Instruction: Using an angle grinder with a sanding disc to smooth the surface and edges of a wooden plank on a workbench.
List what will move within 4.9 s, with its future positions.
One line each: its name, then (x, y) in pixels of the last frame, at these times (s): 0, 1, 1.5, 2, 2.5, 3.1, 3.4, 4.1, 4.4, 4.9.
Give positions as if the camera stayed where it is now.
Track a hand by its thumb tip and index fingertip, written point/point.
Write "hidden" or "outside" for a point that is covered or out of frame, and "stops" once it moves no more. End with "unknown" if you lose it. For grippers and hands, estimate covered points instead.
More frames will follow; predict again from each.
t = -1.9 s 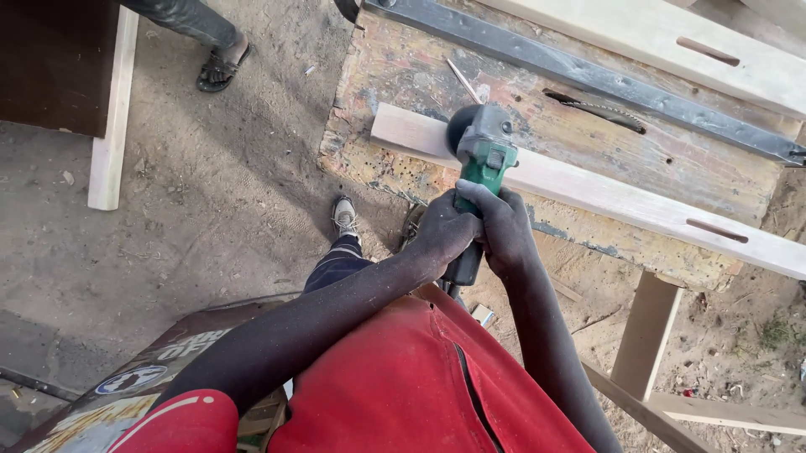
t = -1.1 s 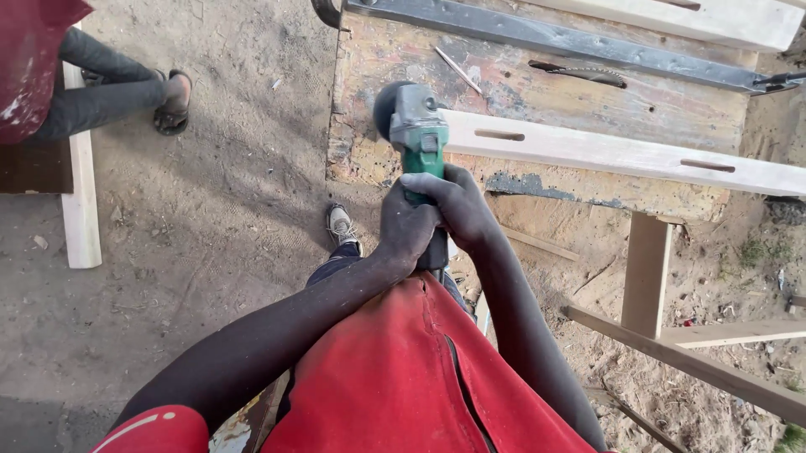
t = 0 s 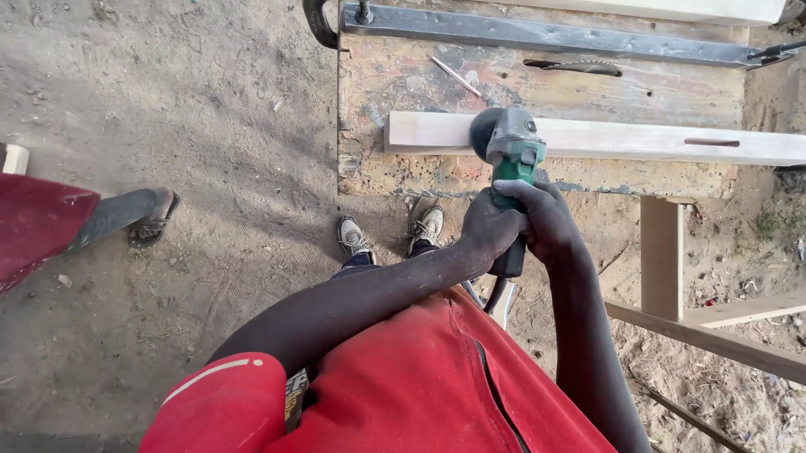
green angle grinder with sanding disc: (513, 172) (614, 166) (725, 167) (658, 186) (521, 187) (482, 202) (527, 191) (549, 199) (474, 185) (505, 194)
left hand: (530, 236)/(508, 204) (627, 233)/(600, 197) (618, 225)/(584, 192) (426, 177)/(405, 167) (296, 180)/(278, 169) (254, 197)/(240, 191) (257, 209)/(244, 204) (258, 231)/(246, 229) (273, 224)/(260, 221) (259, 229)/(248, 227)
right hand: (495, 183)/(500, 193) (588, 168)/(592, 179) (692, 189)/(696, 172) (634, 201)/(638, 198) (501, 210)/(507, 200) (460, 224)/(469, 215) (494, 200)/(508, 199) (521, 210)/(531, 215) (453, 203)/(469, 195) (478, 211)/(494, 207)

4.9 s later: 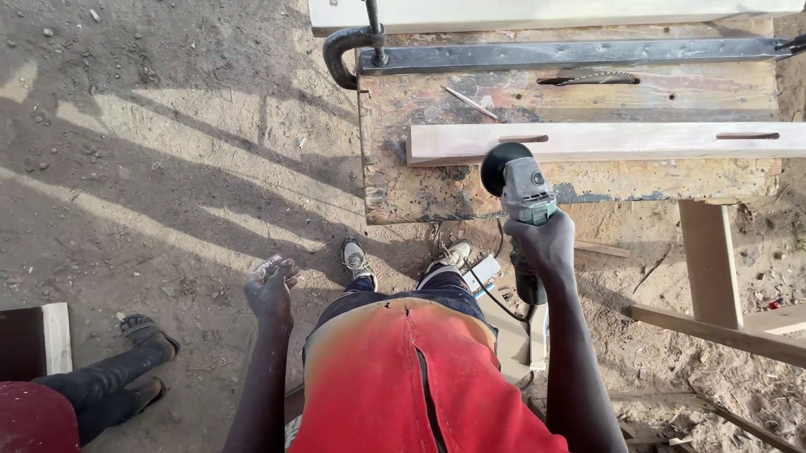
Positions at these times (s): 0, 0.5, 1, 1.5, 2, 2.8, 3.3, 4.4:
green angle grinder with sanding disc: (529, 211) (448, 181) (570, 141) (509, 116) (465, 118) (465, 166) (516, 169) (465, 170)
left hand: (292, 262)/(281, 260) (290, 259)/(282, 257) (280, 287)/(272, 288) (289, 296)/(285, 298) (275, 309)/(272, 310) (269, 282)/(262, 278) (257, 334)/(253, 332) (274, 315)/(274, 314)
right hand: (502, 231)/(518, 226) (426, 210)/(445, 194) (551, 153)/(560, 153) (485, 132)/(495, 131) (451, 137)/(445, 132) (449, 188)/(464, 180) (495, 187)/(514, 182) (441, 187)/(457, 185)

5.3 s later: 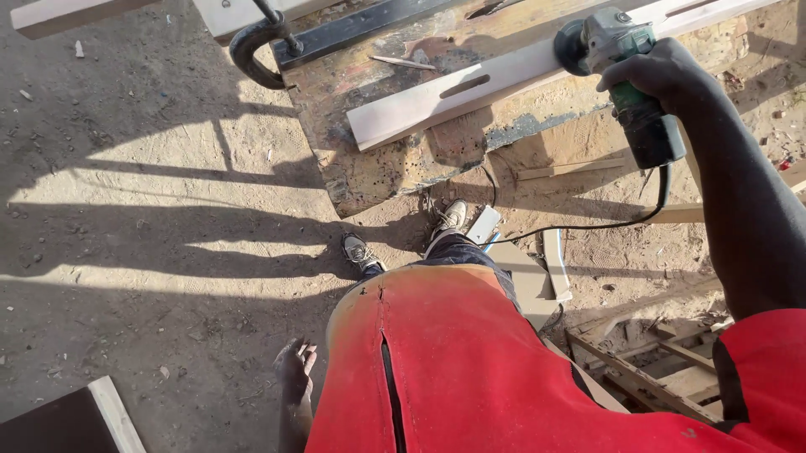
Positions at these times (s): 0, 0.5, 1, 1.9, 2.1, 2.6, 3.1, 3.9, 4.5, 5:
green angle grinder with sanding disc: (626, 73) (520, 115) (657, 48) outside outside outside outside outside outside outside
pale wooden plank with mortise slots: (559, 57) (559, 57) (559, 57) (581, 45) (555, 60) (536, 57) (525, 69) (511, 69) (520, 68) (505, 79)
left hand: (302, 341)/(302, 339) (376, 280)/(370, 281) (394, 292)/(385, 303) (651, 38)/outside (627, 51)/outside (583, 61)/(606, 1) (616, 59)/outside (593, 47)/outside (589, 52)/outside (570, 77)/(555, 19)
right hand: (603, 88)/(612, 77) (522, 140)/(528, 125) (637, 68)/(640, 68) outside outside outside outside (743, 6)/(743, 9) outside outside

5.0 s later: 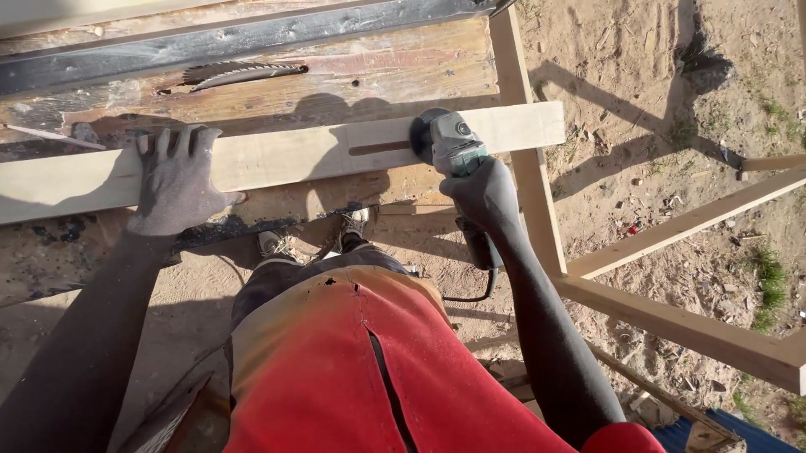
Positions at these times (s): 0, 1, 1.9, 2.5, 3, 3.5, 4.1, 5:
green angle grinder with sanding disc: (466, 172) (458, 179) (444, 184) (439, 180) (435, 188) (436, 201) (394, 212) (382, 220)
pale wooden plank with mortise slots: (227, 165) (173, 190) (178, 193) (158, 198) (102, 206) (87, 206) (74, 212) (59, 213)
left hand: (241, 201)/(212, 137) (182, 215)/(157, 155) (234, 210)/(211, 150) (240, 218)/(241, 152) (196, 224)/(190, 152) (203, 226)/(186, 155) (179, 227)/(174, 167) (124, 232)/(87, 178)
right hand: (450, 192)/(466, 193) (435, 191)/(450, 191) (425, 200)/(438, 197) (426, 198)/(445, 203) (426, 206)/(445, 211) (419, 218)/(432, 221) (376, 230)/(384, 228) (358, 221)/(369, 216)

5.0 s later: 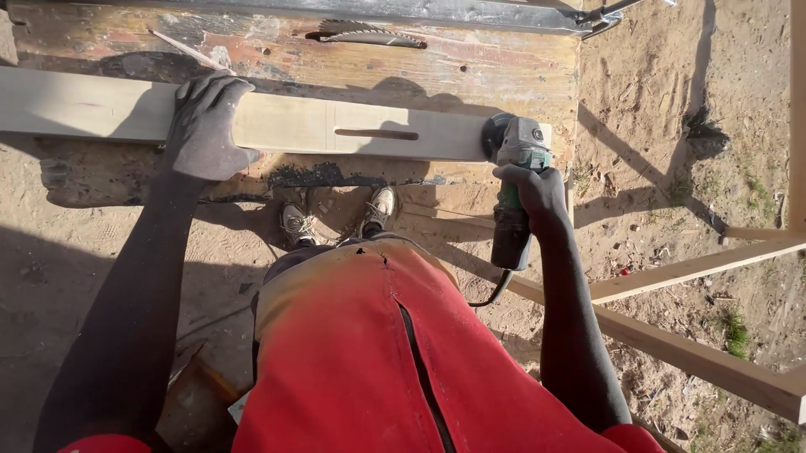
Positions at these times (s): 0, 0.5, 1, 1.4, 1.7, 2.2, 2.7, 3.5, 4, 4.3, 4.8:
green angle grinder with sanding disc: (518, 179) (526, 186) (493, 186) (490, 190) (479, 181) (541, 169) (583, 182) (534, 186) (541, 186) (531, 188) (489, 187)
pale wooden plank with mortise slots: (217, 116) (214, 120) (219, 120) (221, 120) (231, 120) (231, 117) (239, 119) (234, 118) (229, 118) (224, 119) (221, 120)
left hand: (256, 151)/(247, 90) (256, 154)/(251, 97) (258, 154)/(254, 98) (264, 154)/(260, 96) (271, 153)/(262, 93) (275, 151)/(264, 90) (282, 149)/(271, 91) (278, 153)/(266, 88) (264, 154)/(262, 94) (262, 153)/(256, 94) (257, 153)/(250, 96)
right hand: (496, 176)/(502, 174) (505, 187)/(509, 181) (472, 199)/(479, 194) (471, 202)/(483, 200) (463, 197)/(478, 198) (521, 179)/(533, 177) (564, 192)/(571, 190) (515, 201)/(526, 201) (520, 195)/(527, 192) (510, 195)/(517, 199) (470, 197)/(480, 198)

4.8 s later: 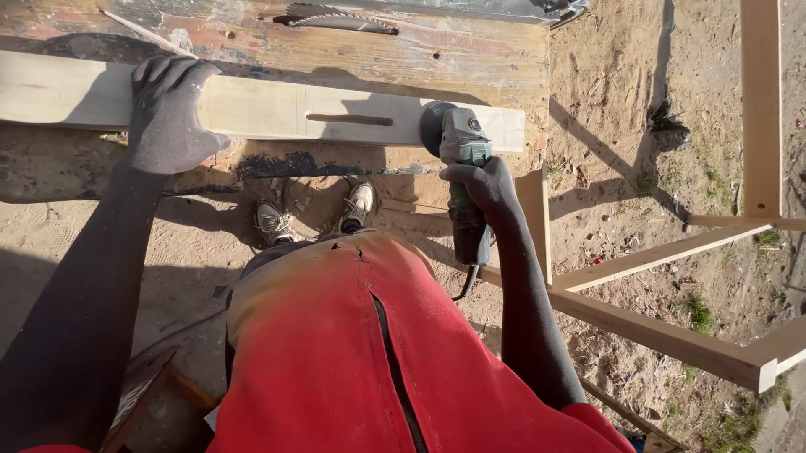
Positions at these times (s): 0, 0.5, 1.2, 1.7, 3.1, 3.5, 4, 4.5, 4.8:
green angle grinder with sanding disc: (465, 167) (420, 173) (510, 188) (436, 172) (526, 135) (456, 131) (587, 153) (434, 144) (465, 146)
pale wooden plank with mortise slots: (183, 101) (168, 99) (170, 94) (170, 90) (207, 109) (214, 111) (221, 118) (212, 113) (203, 107)
left hand: (223, 137)/(214, 76) (215, 137)/(214, 76) (200, 145)/(203, 58) (199, 140)/(201, 55) (252, 148)/(236, 82) (245, 128)/(239, 81) (243, 132)/(237, 90) (244, 148)/(233, 83) (252, 149)/(235, 77)
right hand: (446, 178)/(456, 178) (401, 189)/(410, 188) (494, 193)/(499, 188) (420, 189)/(434, 189) (506, 140)/(509, 132) (435, 146)/(448, 140) (569, 157)/(569, 150) (418, 167)/(431, 164) (447, 160)/(457, 156)

